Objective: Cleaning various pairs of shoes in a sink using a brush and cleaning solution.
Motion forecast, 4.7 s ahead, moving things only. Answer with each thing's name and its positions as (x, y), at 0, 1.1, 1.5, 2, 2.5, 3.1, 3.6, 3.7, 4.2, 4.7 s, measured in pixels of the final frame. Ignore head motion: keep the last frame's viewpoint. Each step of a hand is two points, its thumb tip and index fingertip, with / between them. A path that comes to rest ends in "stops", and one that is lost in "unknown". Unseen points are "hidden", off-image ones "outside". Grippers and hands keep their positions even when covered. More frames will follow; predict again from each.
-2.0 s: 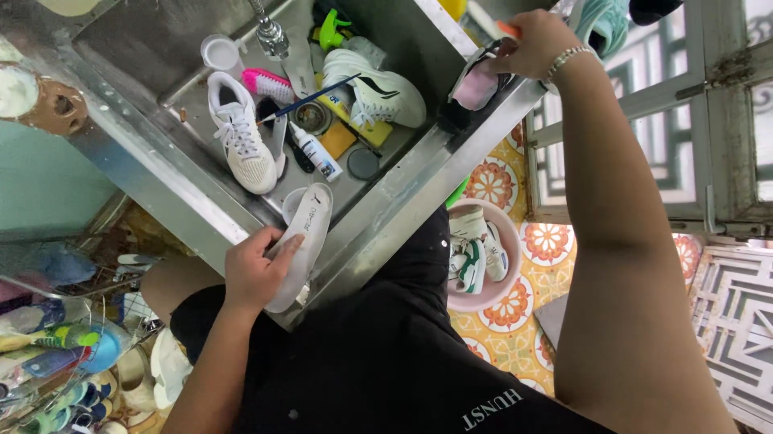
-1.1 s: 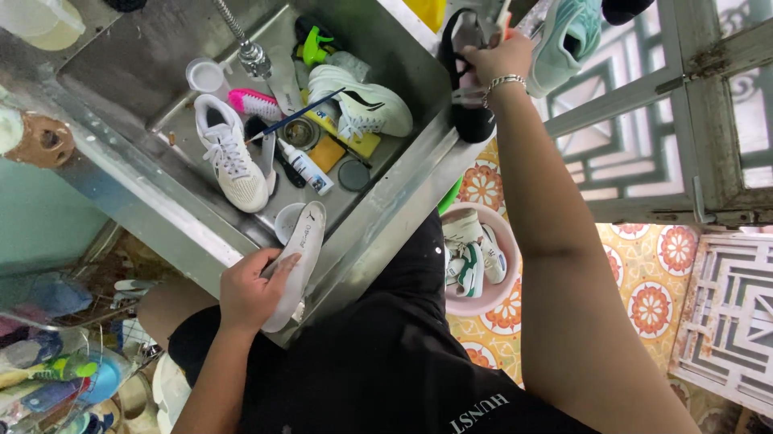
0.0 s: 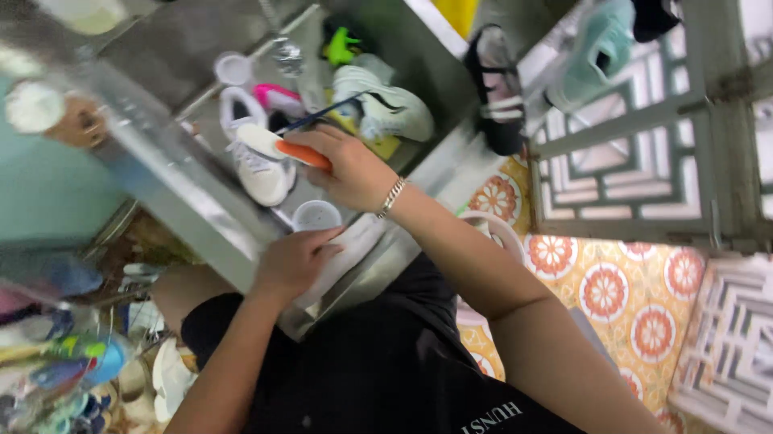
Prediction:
white insole: (344, 251) (353, 234) (357, 226) stops
orange-handled white brush: (286, 148) (373, 186) (399, 197) (394, 210) (385, 222) (401, 205) (389, 215) (398, 200) (404, 199) (398, 206)
left hand: (340, 248)/(339, 228) (349, 248)/(347, 215) (355, 245)/(347, 214) (360, 241)/(346, 208) (360, 240)/(345, 208) stops
right hand: (310, 166)/(293, 132) (228, 70)/(244, 83) (396, 203)/(399, 190) (388, 219)/(396, 210) (383, 225)/(392, 216) (392, 212)/(400, 204) (384, 217)/(394, 210) (384, 215)/(394, 208) (389, 210)/(397, 203) (390, 214)/(402, 203)

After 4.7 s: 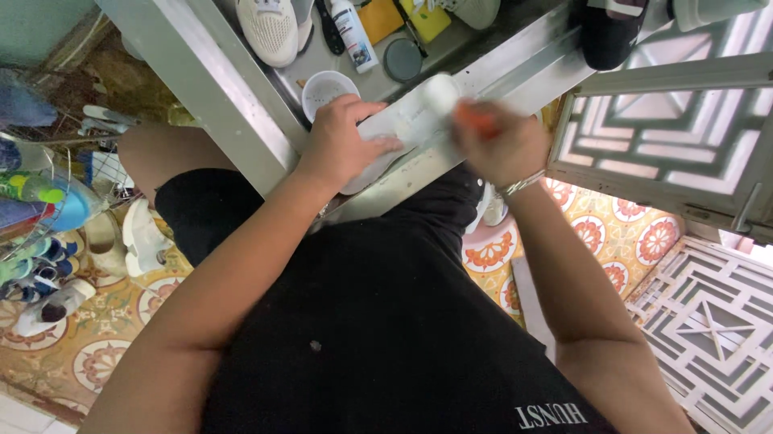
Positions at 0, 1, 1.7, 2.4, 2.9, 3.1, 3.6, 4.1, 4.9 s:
white insole: (401, 128) (406, 121) (398, 129) (399, 123) (385, 132) (392, 131) (383, 134) (388, 126) (376, 110)
orange-handled white brush: (463, 111) (418, 139) (463, 99) (409, 146) (463, 100) (449, 121) (455, 107) (427, 130) (402, 161)
left hand: (400, 147)/(384, 109) (397, 145)/(380, 109) (398, 147)/(378, 111) (371, 155)/(358, 118) (379, 157)/(359, 117) (379, 158)/(359, 119) (356, 149)/(346, 118) (357, 188)/(361, 124) (367, 186)/(355, 114)
right hand: (451, 121)/(467, 108) (426, 143)/(432, 125) (438, 117)/(449, 110) (412, 153)/(417, 137) (432, 117)/(448, 112) (435, 124)/(447, 122) (439, 112)/(454, 106) (407, 142)/(420, 130) (385, 168)/(393, 156)

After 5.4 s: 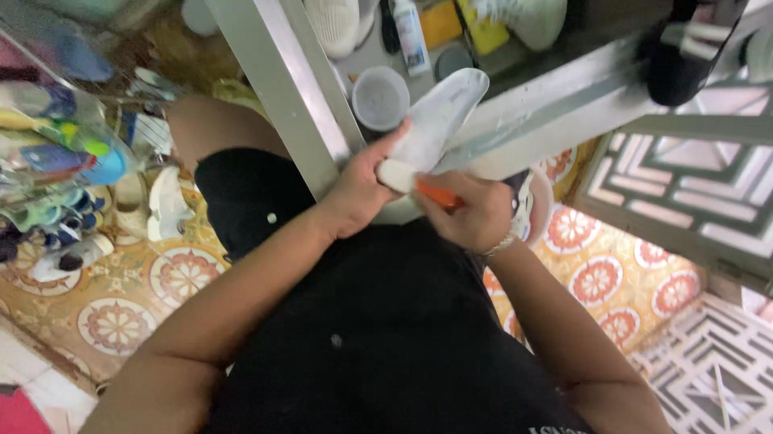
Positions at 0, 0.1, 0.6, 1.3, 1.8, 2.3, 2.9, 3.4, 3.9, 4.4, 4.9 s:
white insole: (436, 121) (432, 113) outside outside outside outside outside outside hidden hidden hidden
orange-handled white brush: (420, 186) (472, 138) (476, 41) hidden hidden (461, 12) (461, 12) (461, 12) (461, 12) (461, 12) hidden
left hand: (413, 183)/(409, 121) (411, 181)/(410, 115) (425, 22)/outside outside outside outside outside outside outside (225, 69)/(223, 82) (261, 88)/(238, 112)
right hand: (427, 186)/(434, 171) (465, 146)/(477, 131) outside outside outside outside outside outside outside outside outside

